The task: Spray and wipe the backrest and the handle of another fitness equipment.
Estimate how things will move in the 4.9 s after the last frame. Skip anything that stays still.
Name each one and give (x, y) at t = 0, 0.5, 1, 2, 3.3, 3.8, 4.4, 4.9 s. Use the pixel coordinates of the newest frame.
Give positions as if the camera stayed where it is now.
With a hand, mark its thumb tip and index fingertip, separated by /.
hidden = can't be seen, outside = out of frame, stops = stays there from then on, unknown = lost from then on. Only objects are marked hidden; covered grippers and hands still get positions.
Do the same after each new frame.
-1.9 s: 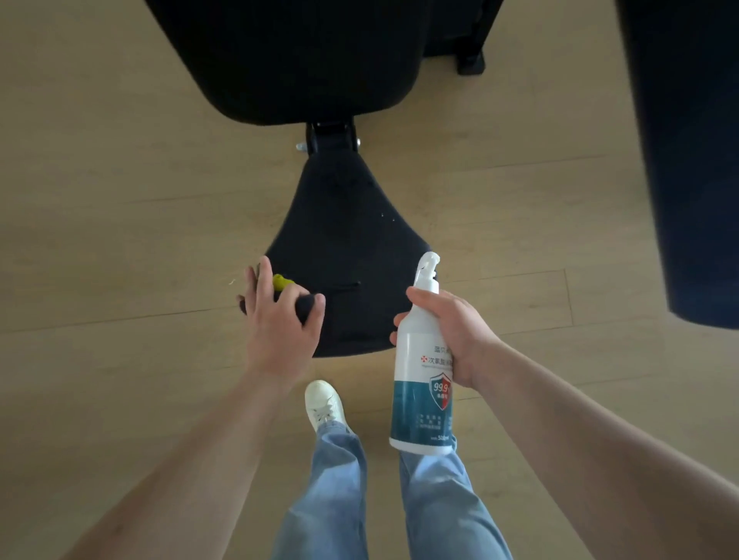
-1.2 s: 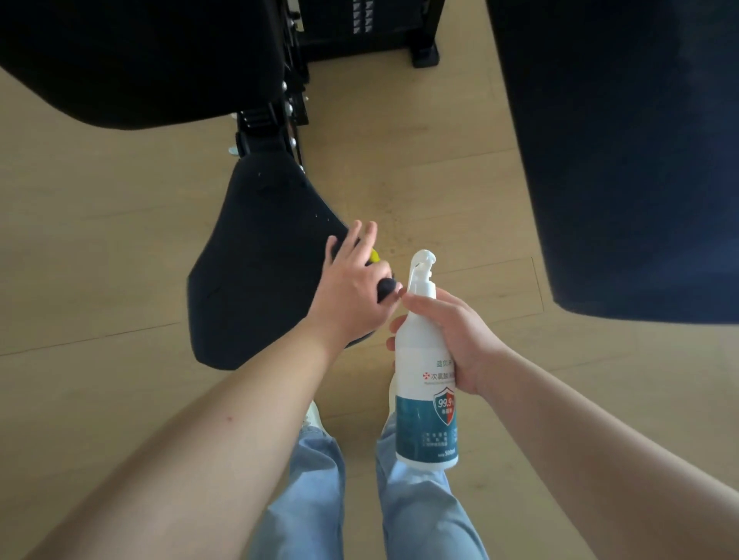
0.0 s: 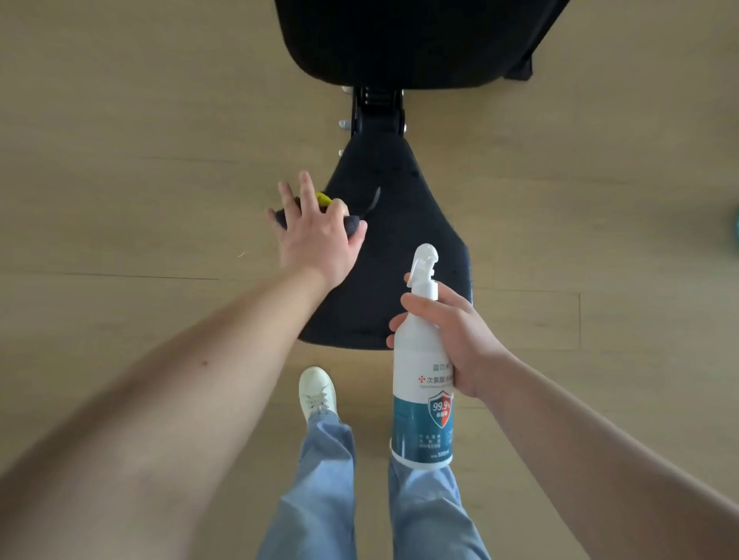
dark gray and yellow towel: (319, 216) (373, 320) (456, 319) (322, 233) (414, 195) (384, 150) (333, 240) (372, 154)
white and teal spray bottle: (423, 367) (436, 379) (506, 397) (394, 328) (466, 293) (448, 287) (426, 299) (411, 298)
left hand: (358, 225)/(338, 223) (404, 334)/(385, 336) (471, 348)/(497, 305) (341, 241)/(306, 201) (438, 224)/(445, 218) (404, 160)/(409, 143) (358, 253)/(352, 219) (388, 164)/(383, 146)
right hand: (400, 299)/(399, 284) (421, 308)/(419, 294) (496, 323)/(489, 312) (372, 261)/(376, 257) (460, 226)/(456, 224) (433, 224)/(426, 213) (410, 235)/(405, 222) (398, 238)/(394, 229)

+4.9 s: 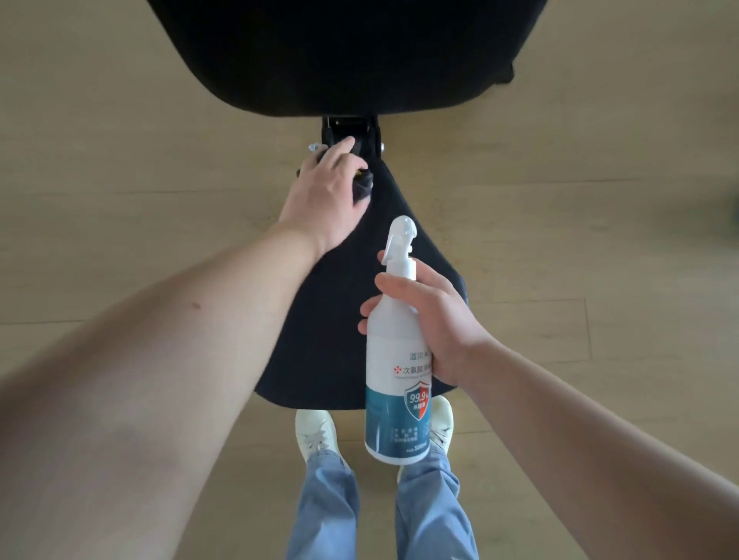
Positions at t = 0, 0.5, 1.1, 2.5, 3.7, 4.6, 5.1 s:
dark gray and yellow towel: (344, 180) (288, 289) (350, 201) (362, 204) (299, 167) (257, 409) (250, 291)
white and teal spray bottle: (398, 352) (397, 370) (400, 363) (469, 361) (410, 375) (351, 425) (421, 433)
left hand: (364, 190)/(357, 170) (302, 288)/(302, 299) (383, 213)/(382, 191) (394, 219)/(380, 173) (309, 156)/(297, 167) (268, 401)/(255, 379) (253, 286)/(259, 290)
right hand: (376, 284)/(373, 269) (376, 299)/(375, 276) (381, 291)/(378, 278) (435, 281)/(424, 258) (382, 304)/(378, 275) (308, 354)/(310, 322) (393, 358)/(388, 319)

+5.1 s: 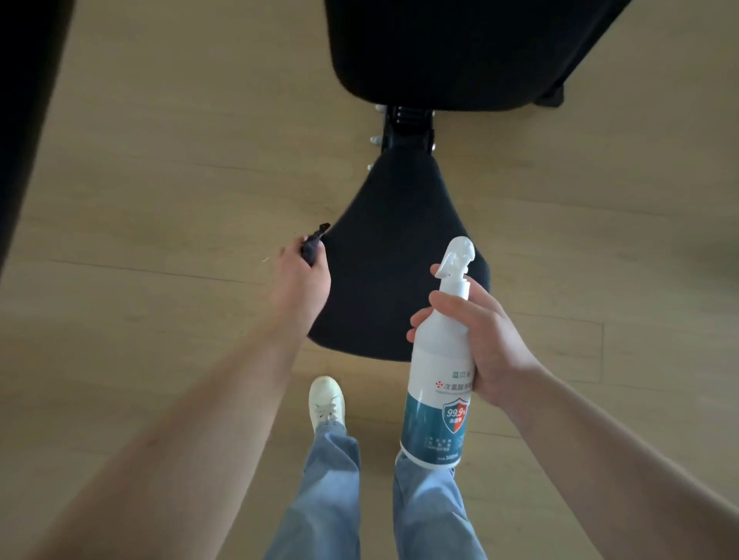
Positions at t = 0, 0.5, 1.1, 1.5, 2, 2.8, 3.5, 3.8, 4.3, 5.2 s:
dark gray and yellow towel: (311, 247) (391, 163) (445, 226) (439, 191) (456, 245) (484, 335) (350, 341) (284, 285) (350, 299) (426, 228)
white and teal spray bottle: (442, 365) (463, 320) (503, 315) (512, 331) (554, 381) (540, 405) (429, 410) (388, 432) (408, 426) (479, 397)
left hand: (315, 242)/(317, 248) (407, 161)/(385, 147) (447, 273)/(475, 251) (450, 202)/(443, 186) (510, 343)/(498, 338) (468, 375)/(494, 360) (316, 376)/(342, 367) (271, 309)/(287, 310) (364, 342)/(374, 293) (444, 244)/(450, 214)
right hand: (429, 300)/(427, 276) (455, 259)/(454, 237) (505, 256)/(499, 240) (515, 275)/(511, 251) (557, 320)/(553, 296) (543, 346)/(538, 320) (417, 346)/(423, 314) (371, 361)/(377, 344) (408, 347)/(409, 336) (476, 332)/(472, 308)

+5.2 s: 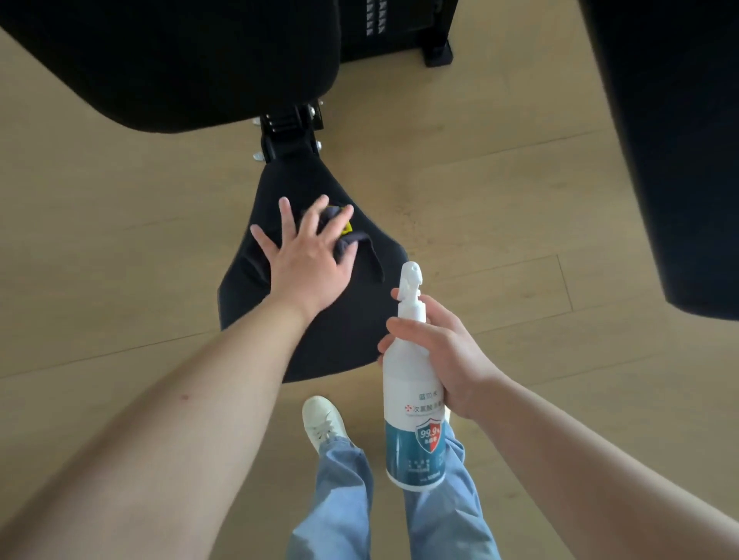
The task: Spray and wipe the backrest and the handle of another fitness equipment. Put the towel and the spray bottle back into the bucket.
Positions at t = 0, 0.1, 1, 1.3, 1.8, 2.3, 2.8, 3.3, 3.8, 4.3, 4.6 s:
dark gray and yellow towel: (328, 231) (333, 233) (300, 233) (341, 238) (277, 191) (341, 333) (407, 428) outside outside outside outside
white and teal spray bottle: (413, 388) (424, 381) (398, 383) (383, 363) (385, 348) (393, 396) outside outside outside outside outside
left hand: (350, 241)/(348, 209) (353, 244)/(356, 219) (327, 259)/(313, 224) (357, 268)/(362, 228) (294, 213)/(275, 186) (354, 360)/(359, 332) (398, 374)/(420, 379) outside outside outside outside
right hand: (389, 325)/(386, 299) (400, 317)/(398, 290) (375, 318)/(371, 287) (357, 305)/(354, 286) (362, 293)/(361, 265) (366, 323)/(362, 287) (509, 452)/(501, 458) outside outside outside outside

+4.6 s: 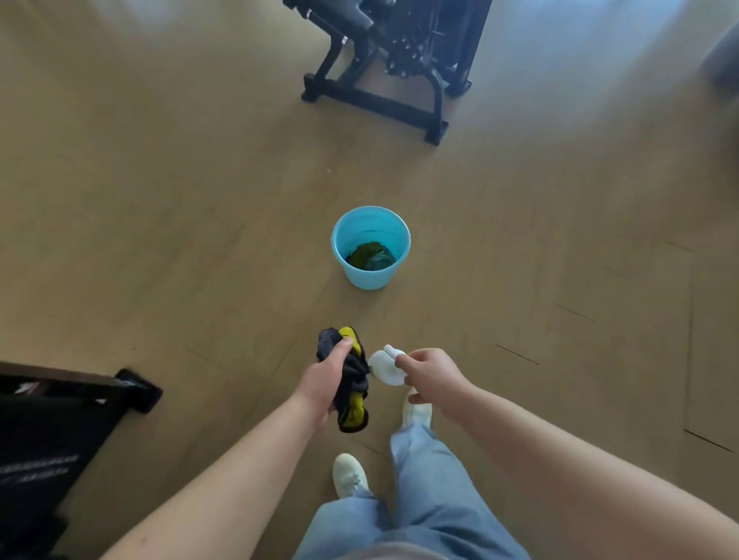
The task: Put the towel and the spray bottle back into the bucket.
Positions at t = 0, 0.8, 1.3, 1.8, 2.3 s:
dark gray and yellow towel: (348, 372) (382, 249) (375, 280) (375, 271) (373, 226)
white and teal spray bottle: (388, 366) (409, 244) (398, 293) (397, 279) (393, 263)
left hand: (351, 338)/(352, 355) (385, 232)/(383, 239) (379, 272)/(372, 271) (376, 263)/(376, 263) (369, 220)/(362, 216)
right hand: (399, 356)/(394, 370) (407, 256)/(421, 260) (403, 303)/(398, 305) (394, 275)/(398, 278) (386, 224)/(389, 224)

